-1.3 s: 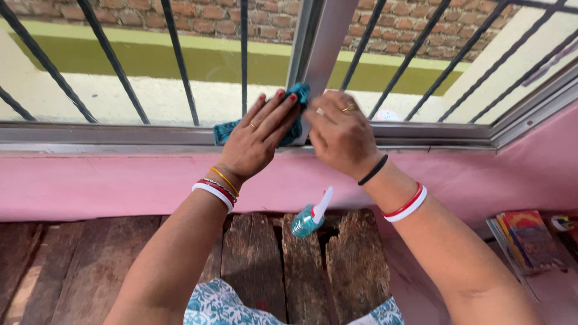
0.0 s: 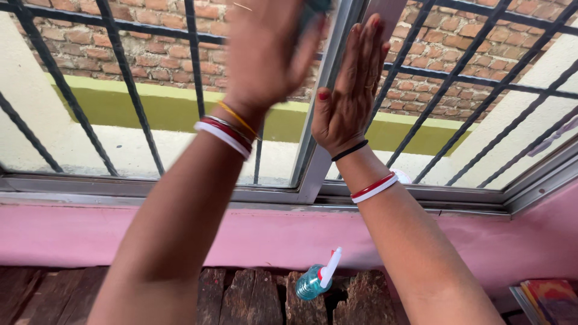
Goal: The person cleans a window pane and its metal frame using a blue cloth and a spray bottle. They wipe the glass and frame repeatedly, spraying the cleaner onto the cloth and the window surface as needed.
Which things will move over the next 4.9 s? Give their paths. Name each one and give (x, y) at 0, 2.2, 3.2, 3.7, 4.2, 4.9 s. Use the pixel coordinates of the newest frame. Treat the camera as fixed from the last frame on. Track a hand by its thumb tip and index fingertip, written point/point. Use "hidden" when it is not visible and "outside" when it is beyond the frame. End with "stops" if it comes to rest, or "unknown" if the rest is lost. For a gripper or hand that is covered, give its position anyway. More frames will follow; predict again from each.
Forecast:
blue cloth: (312, 13) outside outside outside outside outside
left hand: (325, 55)/(330, 9) outside (219, 18)/outside outside unknown
right hand: (329, 90)/(363, 35) (172, 31)/outside (343, 29)/(345, 7) (344, 30)/(353, 4) (348, 34)/outside (291, 53)/outside

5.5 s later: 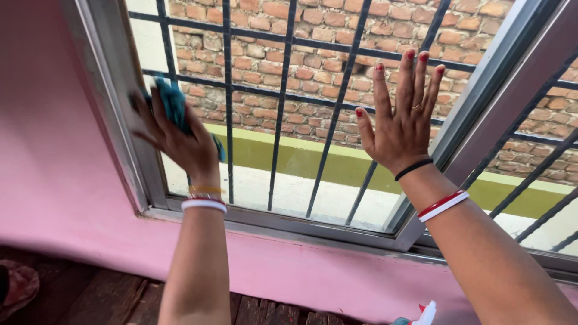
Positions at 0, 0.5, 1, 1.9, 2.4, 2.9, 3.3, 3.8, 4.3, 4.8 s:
blue cloth: (173, 108) (328, 90) (255, 104) (443, 147) (364, 159) (371, 221) (391, 225) (285, 185) (275, 167) (319, 169)
left hand: (185, 107)/(155, 90) (344, 108)/(335, 75) (265, 108)/(245, 92) (426, 165)/(458, 143) (366, 184)/(383, 155) (354, 225)/(383, 225) (384, 239)/(411, 237) (303, 192)/(305, 177) (292, 167)/(284, 155) (329, 184)/(323, 163)
right hand: (363, 110)/(378, 66) (377, 109)/(378, 73) (397, 156)/(394, 125) (482, 145)/(510, 103) (477, 134)/(494, 102) (457, 138)/(468, 108) (457, 139)/(463, 108) (439, 135)/(448, 113) (439, 139)/(448, 116) (385, 164)/(391, 132)

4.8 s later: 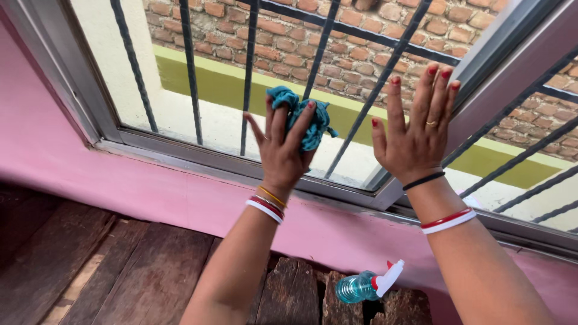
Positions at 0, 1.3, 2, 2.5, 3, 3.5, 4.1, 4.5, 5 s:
blue cloth: (303, 117) (261, 126) (229, 102) (225, 104) (346, 137) (377, 71) (426, 72) (392, 151) (386, 161)
left hand: (313, 136)/(309, 110) (243, 113)/(228, 93) (216, 91)/(188, 95) (234, 107)/(206, 78) (352, 159)/(368, 144) (393, 101)/(392, 73) (426, 115)/(441, 88) (376, 171)/(407, 165) (374, 184)/(400, 177)
right hand: (380, 118)/(395, 77) (378, 121)/(388, 83) (379, 122)/(389, 85) (382, 120)/(388, 85) (396, 129)/(410, 92) (466, 123)/(491, 85) (479, 127)/(506, 89) (468, 133)/(499, 91) (474, 133)/(505, 90)

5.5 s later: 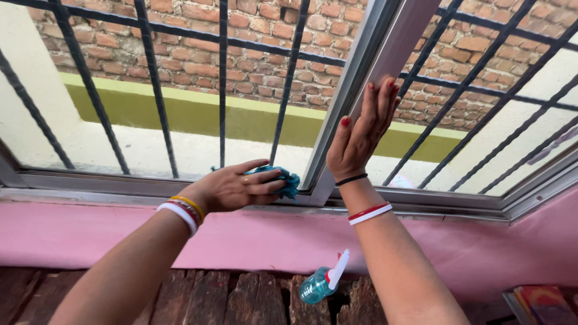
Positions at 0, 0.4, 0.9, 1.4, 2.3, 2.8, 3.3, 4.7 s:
blue cloth: (275, 181) (292, 183) (286, 162) (111, 138) (48, 152) outside (276, 141) (362, 76)
left hand: (258, 197)/(278, 200) (277, 198)/(300, 199) (288, 182)/(293, 176) (152, 139)/(124, 124) (83, 147)/(45, 140) (22, 158)/outside (276, 158)/(282, 147) (364, 107)/(371, 79)
right hand: (349, 120)/(370, 85) (346, 120)/(368, 85) (335, 124)/(343, 89) (331, 118)/(337, 87) (319, 122)/(313, 95) (316, 127)/(312, 94) (313, 124)/(312, 95) (395, 82)/(399, 66)

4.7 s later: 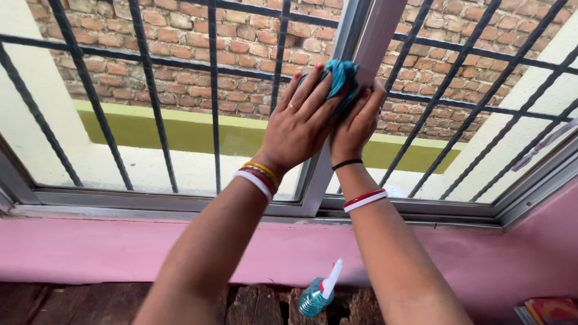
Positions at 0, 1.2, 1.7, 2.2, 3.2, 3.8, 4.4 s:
blue cloth: (334, 86) outside outside (219, 31) hidden outside outside
left hand: (337, 112)/(342, 88) outside (237, 12)/outside (235, 54)/(216, 23) outside (17, 8)/outside (22, 79)/outside
right hand: (365, 91)/(369, 77) (342, 96)/(350, 61) (338, 96)/(338, 61) (251, 96)/(262, 50) (247, 93)/(242, 49) (246, 95)/(236, 51) (244, 95)/(235, 50)

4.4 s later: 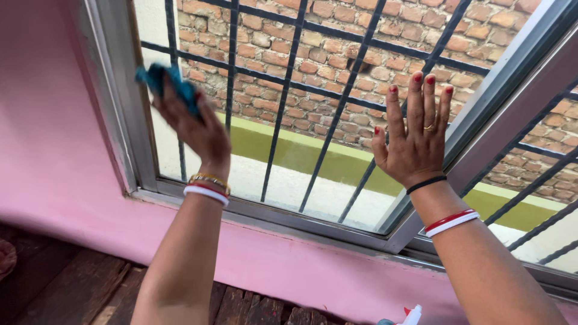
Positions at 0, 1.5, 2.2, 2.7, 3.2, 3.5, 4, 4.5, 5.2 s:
blue cloth: (172, 88) (296, 33) (404, 25) (422, 120) (466, 73) (444, 155) (403, 124) (367, 181) (314, 156)
left hand: (202, 94)/(169, 75) (322, 41)/(296, 5) (413, 58)/(409, 20) (407, 131)/(438, 115) (452, 114)/(466, 80) (436, 175)/(460, 153) (408, 150)/(406, 125) (362, 197)/(381, 189) (311, 169)/(327, 159)
right hand: (383, 128)/(392, 87) (410, 119)/(412, 116) (514, 114)/(517, 81) (523, 120)/(558, 83) (554, 123)/outside (527, 126)/(564, 92) (529, 126)/(560, 95) (512, 134)/(550, 103) (424, 168)/(452, 141)

